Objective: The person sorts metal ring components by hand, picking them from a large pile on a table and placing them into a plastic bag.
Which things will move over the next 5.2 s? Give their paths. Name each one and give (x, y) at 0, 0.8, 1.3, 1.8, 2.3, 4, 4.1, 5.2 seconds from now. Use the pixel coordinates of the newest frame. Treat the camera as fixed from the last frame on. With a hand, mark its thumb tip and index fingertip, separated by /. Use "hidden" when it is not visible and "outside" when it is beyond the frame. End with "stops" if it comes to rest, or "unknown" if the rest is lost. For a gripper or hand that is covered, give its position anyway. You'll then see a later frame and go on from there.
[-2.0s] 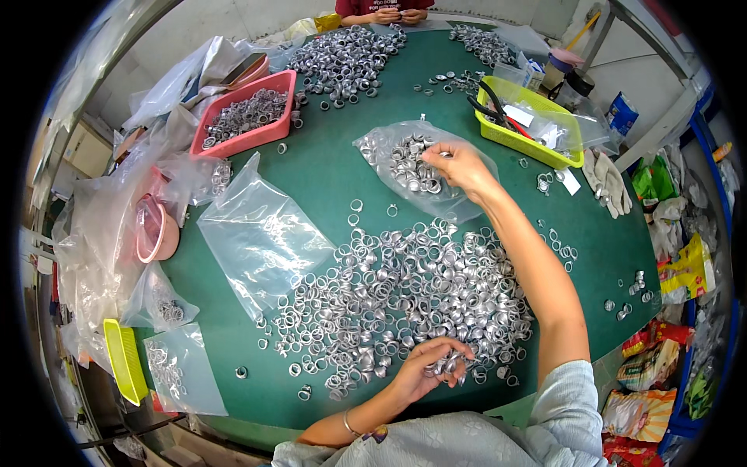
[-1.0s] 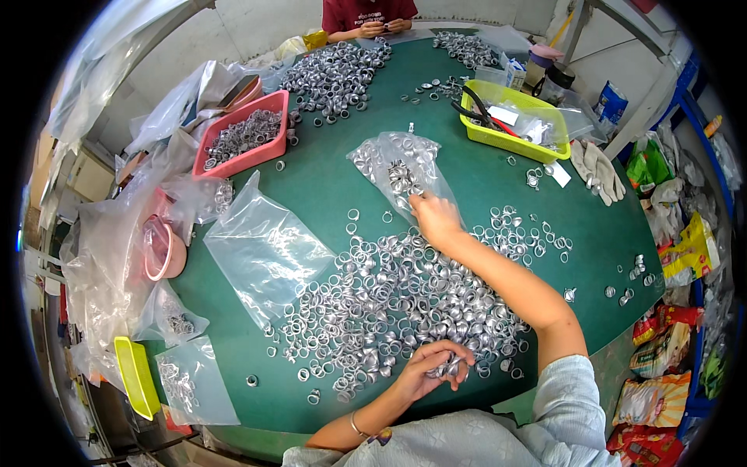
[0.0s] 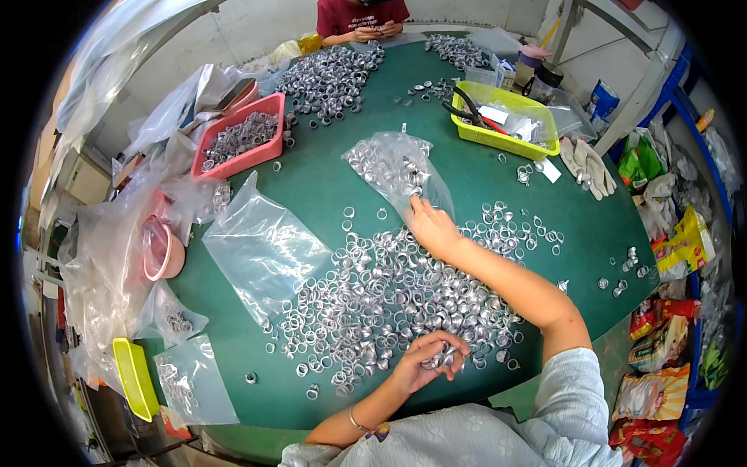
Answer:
small bunch of silver rings: (441, 357) (228, 350) (244, 344) (239, 350) stops
large bunch of silver rings: hidden hidden (416, 174) (425, 301) (406, 314) (396, 321) (396, 320) (407, 318)
left hand: (435, 342)/(456, 346) (228, 347)/(224, 339) (249, 341)/(236, 333) (396, 294)/(432, 285) (390, 287)/(404, 286) (384, 302)/(404, 273) (385, 300)/(406, 272) (400, 301)/(407, 284)
right hand: (421, 224)/(412, 211) (430, 165)/(424, 168) (419, 188)/(418, 183) (422, 307)/(411, 291) (401, 176)/(397, 165) (414, 289)/(411, 288) (415, 285)/(412, 287) (531, 248)/(530, 239)

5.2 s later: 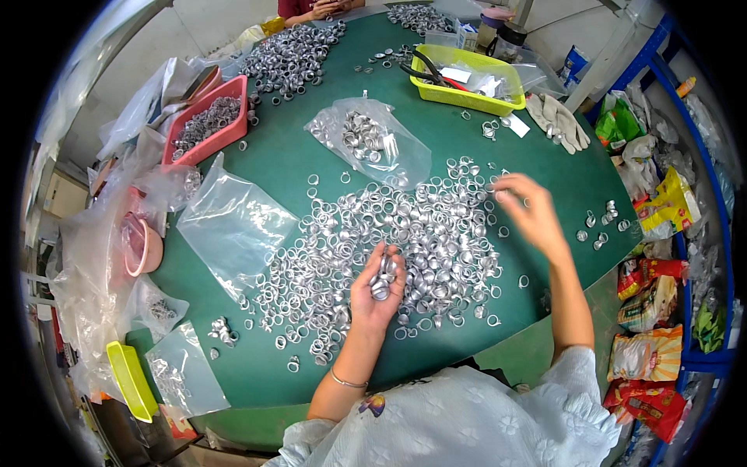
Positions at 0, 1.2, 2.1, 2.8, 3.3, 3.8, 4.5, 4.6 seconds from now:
large bunch of silver rings: (383, 278) (383, 282) (381, 287) (378, 282) (385, 281) (389, 277) (397, 282) (397, 284)
left hand: (374, 260)/(379, 243) (382, 274)/(373, 241) (377, 271)/(376, 246) (356, 255)/(375, 244) (368, 262)/(380, 248) (368, 257)/(387, 238) (380, 261)/(397, 248) (384, 263)/(401, 254)
right hand: (504, 198)/(502, 189) (347, 135)/(344, 128) (347, 124)/(346, 122) (381, 240)/(376, 231) (345, 147)/(344, 146) (408, 229)/(405, 224) (390, 232)/(395, 229) (379, 163)/(379, 160)

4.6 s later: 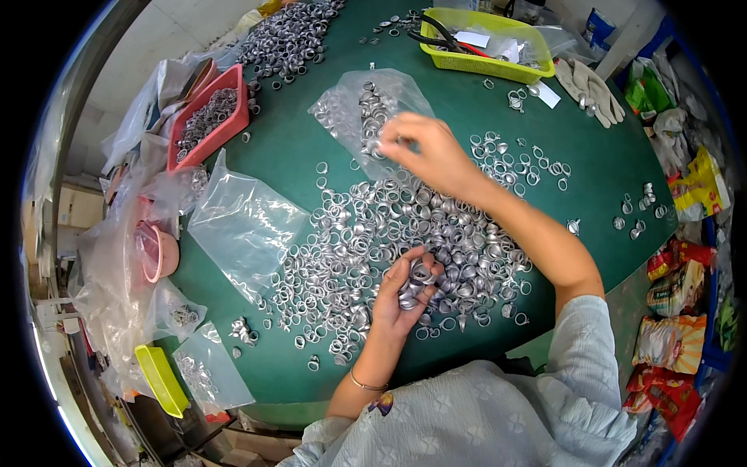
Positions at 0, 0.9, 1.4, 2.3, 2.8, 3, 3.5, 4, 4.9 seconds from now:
large bunch of silver rings: (414, 284) (411, 283) (409, 281) (405, 282) (407, 282) (408, 282) (410, 281) (401, 275) (400, 268)
left hand: (399, 261)/(418, 250) (394, 263)/(412, 253) (395, 263)/(411, 253) (385, 263)/(402, 254) (388, 263)/(403, 255) (390, 262)/(404, 254) (392, 261)/(408, 248) (381, 254)/(399, 228) (377, 251)/(399, 226)
right hand: (385, 151)/(386, 146) (403, 140)/(398, 142) (402, 136)/(394, 127) (375, 132)/(376, 121) (391, 108)/(390, 104) (388, 100)/(389, 98) (405, 117)/(405, 121) (423, 234)/(414, 227) (422, 259)/(414, 247)

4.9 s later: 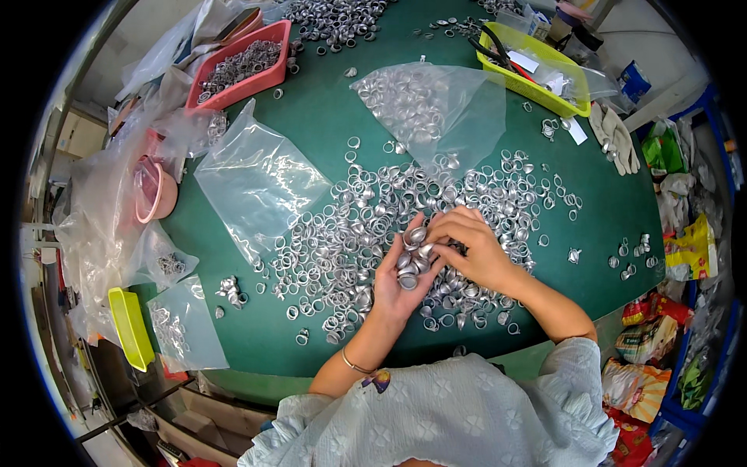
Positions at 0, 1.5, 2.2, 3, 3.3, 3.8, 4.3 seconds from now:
clear plastic bag of metal rings: (426, 110) (426, 110) (426, 110) (417, 100) (419, 105) (424, 108) (455, 113)
large bunch of silver rings: (413, 257) (423, 281) (401, 343) (428, 295) (412, 250) (440, 276) (422, 264)
left hand: (395, 235)/(419, 216) (418, 255)/(430, 250) (403, 321)/(412, 314) (426, 267)/(431, 272) (406, 221)/(415, 222) (424, 251)/(443, 247) (406, 234)/(421, 227)
right hand: (438, 252)/(434, 239) (454, 352)/(450, 335) (443, 350)/(449, 339) (417, 141)/(414, 122) (417, 145)/(415, 136) (430, 122)/(430, 114) (434, 190)/(441, 185)

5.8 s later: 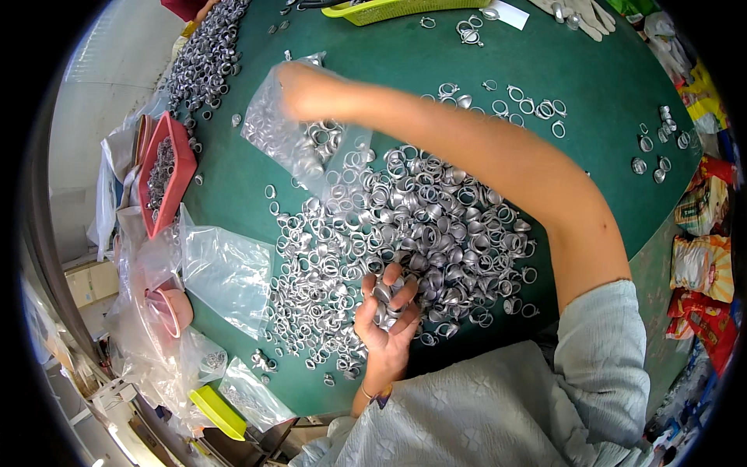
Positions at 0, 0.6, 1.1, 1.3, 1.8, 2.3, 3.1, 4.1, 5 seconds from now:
clear plastic bag of metal rings: (303, 126) (306, 121) (304, 123) (304, 123) (313, 113) (309, 123) (321, 115) (308, 116) (301, 121)
left hand: (374, 300)/(364, 289) (369, 303)/(359, 293) (368, 300)/(360, 290) (370, 299)/(361, 290) (371, 299)/(362, 288) (368, 295)/(362, 284) (378, 292)/(384, 280) (379, 290)/(385, 278) (387, 285)/(393, 270)
right hand: (282, 112)/(282, 100) (308, 102)/(304, 101) (327, 130)/(329, 145) (342, 140)/(340, 157) (303, 149)/(287, 112) (346, 150)/(323, 135) (338, 98)/(323, 91) (332, 134)/(327, 122) (333, 140)/(324, 142)

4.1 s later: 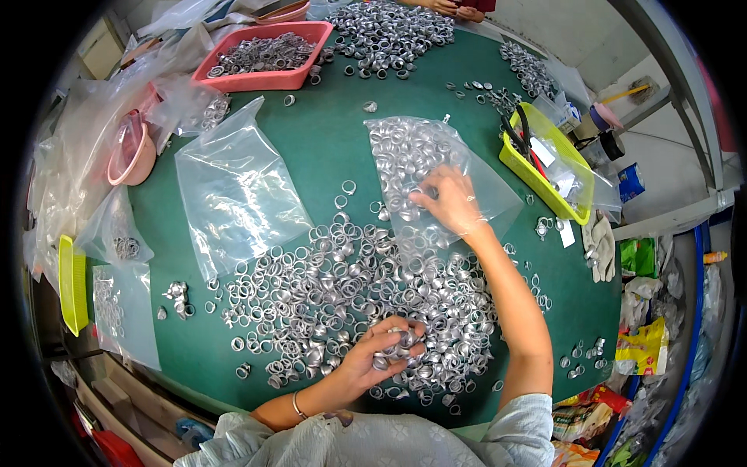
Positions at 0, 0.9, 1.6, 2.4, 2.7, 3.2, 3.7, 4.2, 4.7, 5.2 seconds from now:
large bunch of silver rings: (397, 347) (398, 348) (400, 335) (265, 413) (232, 410) (254, 409) (304, 394) (291, 403) (249, 388) (270, 384)
single silver ring: (161, 313) (161, 313) (161, 313) (161, 313) (166, 298) hidden hidden hidden hidden hidden
left hand: (394, 335)/(404, 330) (399, 335)/(410, 328) (396, 313)/(411, 298) (259, 401)/(263, 390) (220, 400)/(220, 387) (235, 394)/(257, 374) (284, 375)/(306, 372) (281, 383)/(306, 382) (236, 363)/(259, 365) (255, 360)/(277, 360)
right hand: (423, 199)/(427, 189) (422, 205)/(412, 197) (421, 335)/(420, 314) (244, 339)/(222, 322) (182, 312)/(174, 304) (252, 417)/(244, 410) (426, 272)/(442, 240) (396, 183)/(402, 162) (400, 176)/(417, 148) (418, 183)/(424, 160)

